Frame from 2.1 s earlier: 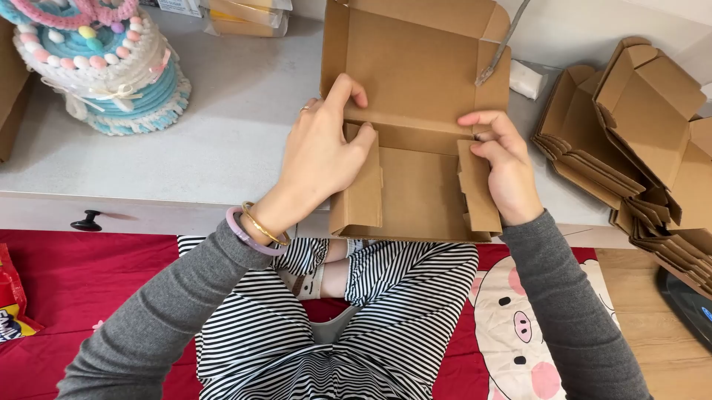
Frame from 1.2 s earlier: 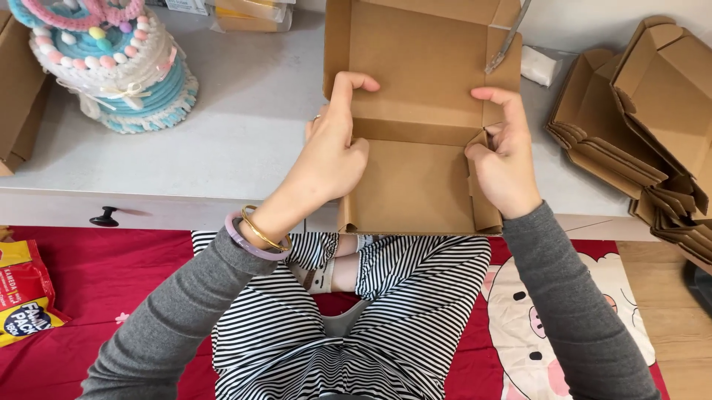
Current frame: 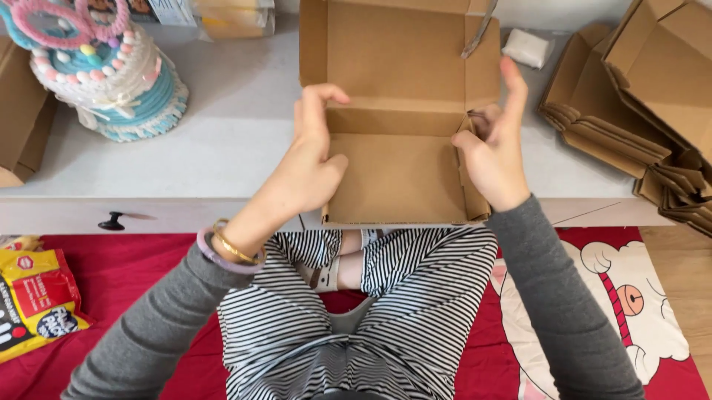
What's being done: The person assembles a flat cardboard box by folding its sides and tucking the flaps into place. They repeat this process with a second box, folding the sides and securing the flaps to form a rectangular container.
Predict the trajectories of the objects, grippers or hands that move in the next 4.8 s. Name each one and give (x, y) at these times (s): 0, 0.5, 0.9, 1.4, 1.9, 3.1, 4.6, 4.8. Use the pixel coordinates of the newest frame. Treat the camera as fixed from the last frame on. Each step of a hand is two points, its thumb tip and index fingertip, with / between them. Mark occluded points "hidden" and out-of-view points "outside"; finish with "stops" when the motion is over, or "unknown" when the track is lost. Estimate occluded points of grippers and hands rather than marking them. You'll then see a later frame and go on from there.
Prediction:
brown cardboard mailer box: (398, 122) (391, 123) (314, 150) (395, 116) (396, 118) (391, 120) (405, 126) (401, 130)
left hand: (325, 163)/(344, 106) (347, 156)/(313, 88) (271, 193)/(236, 146) (347, 128)/(325, 99) (349, 233)/(332, 128) (356, 219)/(307, 93) (355, 224)/(321, 128) (355, 224)/(317, 137)
right hand: (459, 140)/(500, 60) (463, 179)/(498, 102) (407, 202)/(438, 118) (460, 159)/(490, 106) (462, 161)/(482, 107) (427, 151)/(406, 115) (502, 122)/(511, 88) (542, 114)/(506, 136)

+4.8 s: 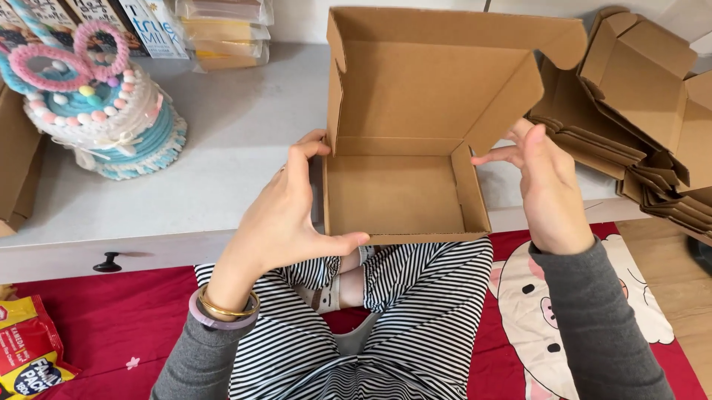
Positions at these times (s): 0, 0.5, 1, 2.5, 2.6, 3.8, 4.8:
brown cardboard mailer box: (406, 147) (410, 166) (416, 196) (439, 139) (439, 139) (437, 142) (429, 159)
left hand: (369, 241)/(324, 158) (371, 249)/(328, 162) (370, 243)/(346, 145) (377, 165)/(341, 72) (379, 163)/(334, 65) (348, 148)/(313, 87) (339, 155)/(338, 146)
right hand: (538, 125)/(504, 146) (506, 161)/(495, 146) (481, 216)/(485, 165) (486, 180)/(541, 122) (485, 178)/(547, 127) (484, 176)/(537, 141) (484, 179)/(519, 144)

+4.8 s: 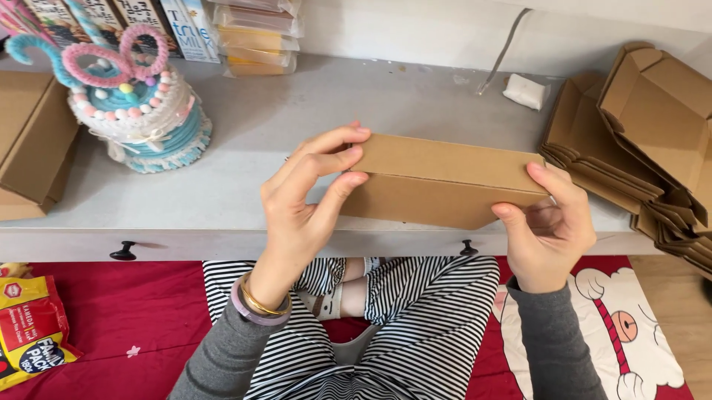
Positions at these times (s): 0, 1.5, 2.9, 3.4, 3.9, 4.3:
brown cardboard mailer box: (445, 180) (468, 166) (481, 200) (467, 172) (474, 207) (520, 222)
left hand: (359, 170)/(358, 161) (445, 234)/(470, 210) (421, 209)/(437, 183) (398, 192)/(439, 175) (448, 211)/(481, 216) (421, 245)/(471, 225)
right hand: (498, 204)/(535, 172) (522, 197)/(540, 190) (530, 215)/(560, 246) (511, 200)/(532, 218) (527, 234)/(551, 271) (536, 240)/(543, 188)

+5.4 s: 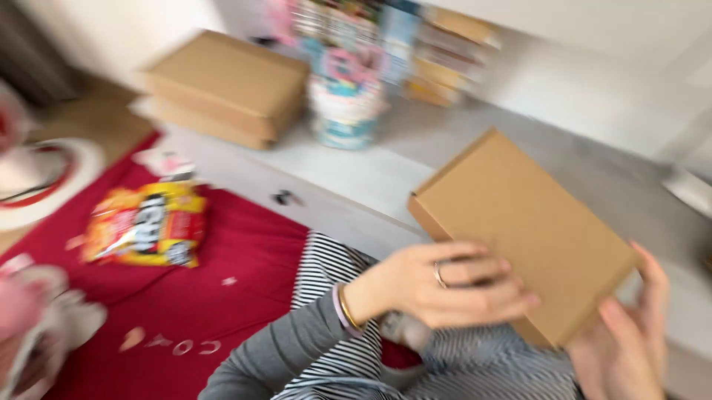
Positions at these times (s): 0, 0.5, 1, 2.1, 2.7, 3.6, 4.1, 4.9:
brown cardboard mailer box: (523, 233) (204, 72) (267, 81) stops
flat die-cut cardboard box blank: hidden hidden hidden outside outside (594, 259) (510, 229) (523, 217)
left hand: (497, 303)/(531, 300) (247, 142)/(235, 102) (278, 121)/(250, 63) (457, 243)/(461, 196) (470, 238)/(474, 201) (543, 325)/(556, 280) (456, 179)/(457, 172) (496, 176)/(486, 129)

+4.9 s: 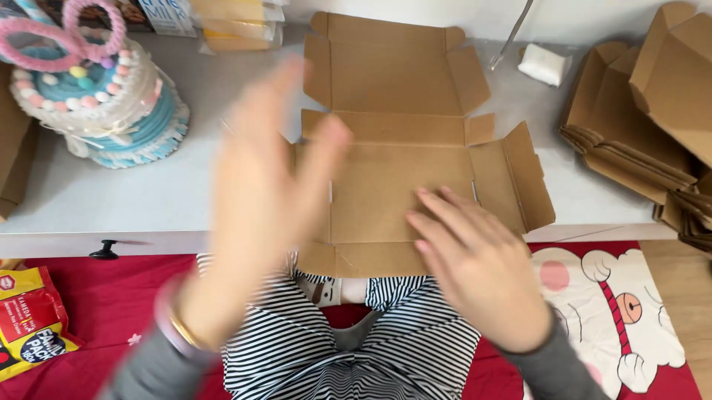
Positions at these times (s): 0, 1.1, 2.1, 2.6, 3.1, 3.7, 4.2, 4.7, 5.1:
flat die-cut cardboard box blank: (400, 161) (406, 167) (407, 169) (397, 162) (394, 167) (495, 187) (528, 198) (425, 129) (406, 132)
left hand: (347, 137)/(313, 78) (443, 221)/(419, 93) (399, 80)/(394, 17) (377, 78)/(341, 42) (294, 123)/(280, 67) (207, 158)/(165, 85) (286, 232)/(287, 178) (285, 109)/(282, 79) (304, 104)/(287, 80)
right hand: (422, 244)/(411, 212) (432, 164)/(420, 105) (440, 84)/(428, 39) (432, 71)/(436, 45) (464, 235)/(463, 172) (637, 307)/(634, 246) (672, 301)/(661, 256) (575, 177)/(557, 157) (528, 166)/(547, 131)

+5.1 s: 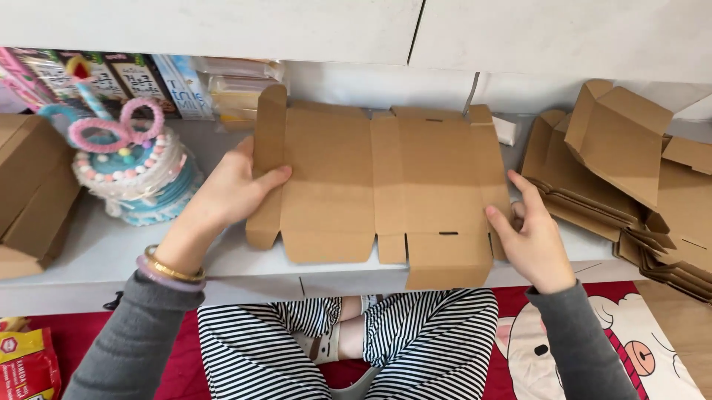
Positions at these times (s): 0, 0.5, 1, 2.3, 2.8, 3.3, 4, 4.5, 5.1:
flat die-cut cardboard box blank: (384, 187) (387, 203) (376, 192) (383, 194) (379, 192) (378, 199) stops
left hand: (295, 167)/(283, 149) (295, 192)/(282, 161) (360, 222)/(341, 169) (404, 219)/(385, 161) (350, 212)/(316, 149) (307, 235)/(310, 211) (357, 284)/(349, 238) (364, 290)/(350, 240) (373, 306)/(357, 241)
right hand: (492, 211)/(505, 181) (501, 232)/(503, 197) (483, 214)/(483, 183) (396, 186)/(378, 151) (424, 160)/(425, 135) (500, 231)/(491, 231) (474, 165)/(463, 165) (413, 242)/(403, 224) (410, 179)/(403, 156)

